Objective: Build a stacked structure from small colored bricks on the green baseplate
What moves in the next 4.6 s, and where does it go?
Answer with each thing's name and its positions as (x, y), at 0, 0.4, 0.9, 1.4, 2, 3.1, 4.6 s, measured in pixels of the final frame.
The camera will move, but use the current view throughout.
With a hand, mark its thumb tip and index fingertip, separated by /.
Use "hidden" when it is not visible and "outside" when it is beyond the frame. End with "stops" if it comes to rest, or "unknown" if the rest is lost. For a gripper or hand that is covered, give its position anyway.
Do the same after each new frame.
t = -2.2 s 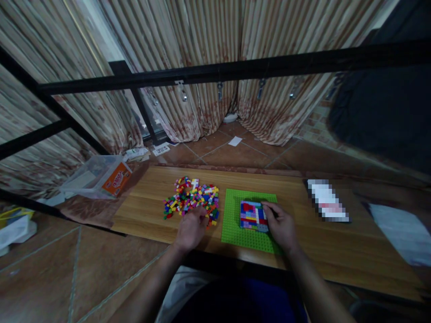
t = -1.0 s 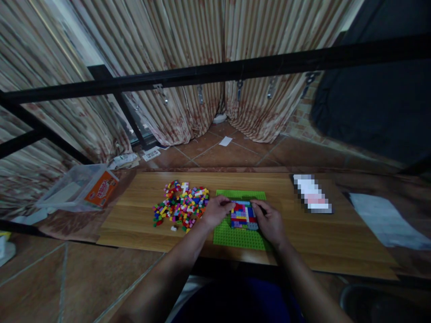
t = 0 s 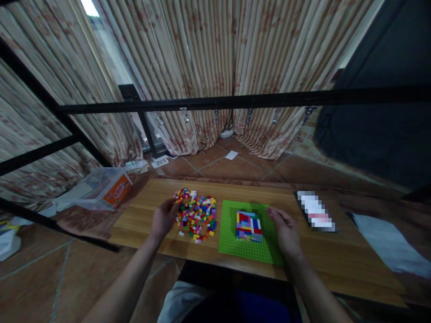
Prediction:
small dark brick: hidden hidden hidden (214, 224) (262, 225) (256, 215) hidden
left hand: (178, 204)/(178, 201) (155, 202)/(156, 198) (161, 197)/(161, 195) stops
right hand: (272, 210)/(269, 209) (241, 243)/(238, 240) (219, 234)/(216, 230) (216, 228)/(214, 224) (261, 227)/(263, 225) (258, 218)/(253, 216) (217, 231)/(212, 230)

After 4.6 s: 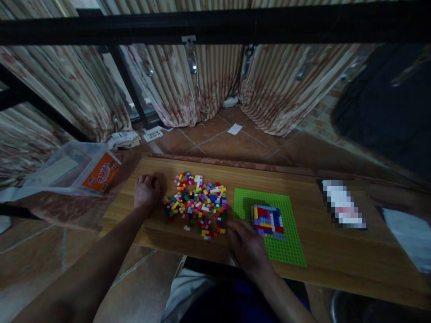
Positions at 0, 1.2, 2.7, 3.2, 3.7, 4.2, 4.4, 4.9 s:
right hand: (231, 229)/(225, 227) (211, 212)/(206, 215) (208, 223)/(205, 225) (293, 221)/(291, 219) (286, 215)/(278, 212) (283, 210)/(280, 209) stops

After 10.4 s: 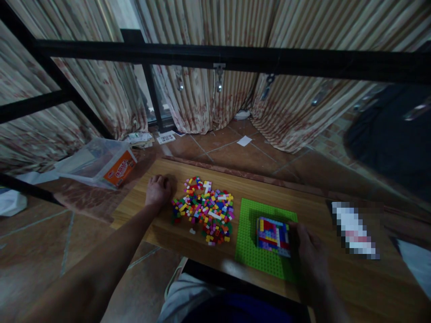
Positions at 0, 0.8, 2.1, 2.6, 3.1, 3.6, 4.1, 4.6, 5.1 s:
small yellow brick: (227, 239) (227, 239) (242, 246) (277, 227) (271, 225) stops
right hand: (298, 225)/(288, 226) (232, 251)/(226, 247) (247, 251)/(240, 249) (281, 231)/(276, 228) (275, 225)/(271, 225) (275, 226)/(269, 222) (283, 221)/(283, 217) (274, 221)/(274, 218) (273, 221)/(271, 217)

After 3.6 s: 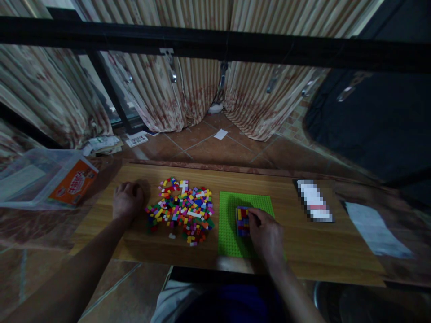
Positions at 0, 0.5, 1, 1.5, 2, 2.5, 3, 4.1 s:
right hand: (250, 214)/(246, 211) (257, 208)/(258, 203) (249, 209)/(251, 206) (249, 209)/(248, 205) (262, 210)/(257, 206) (198, 217)/(194, 220) (196, 216)/(195, 216) (197, 217)/(193, 212)

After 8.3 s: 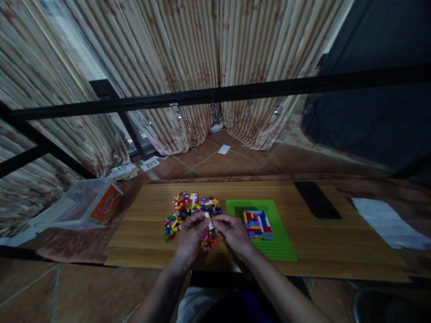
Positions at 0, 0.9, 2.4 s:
left hand: (212, 221)/(208, 216) (217, 226)/(222, 226) (232, 248)/(236, 245)
right hand: (212, 221)/(210, 225) (224, 224)/(217, 220) (269, 216)/(265, 210)

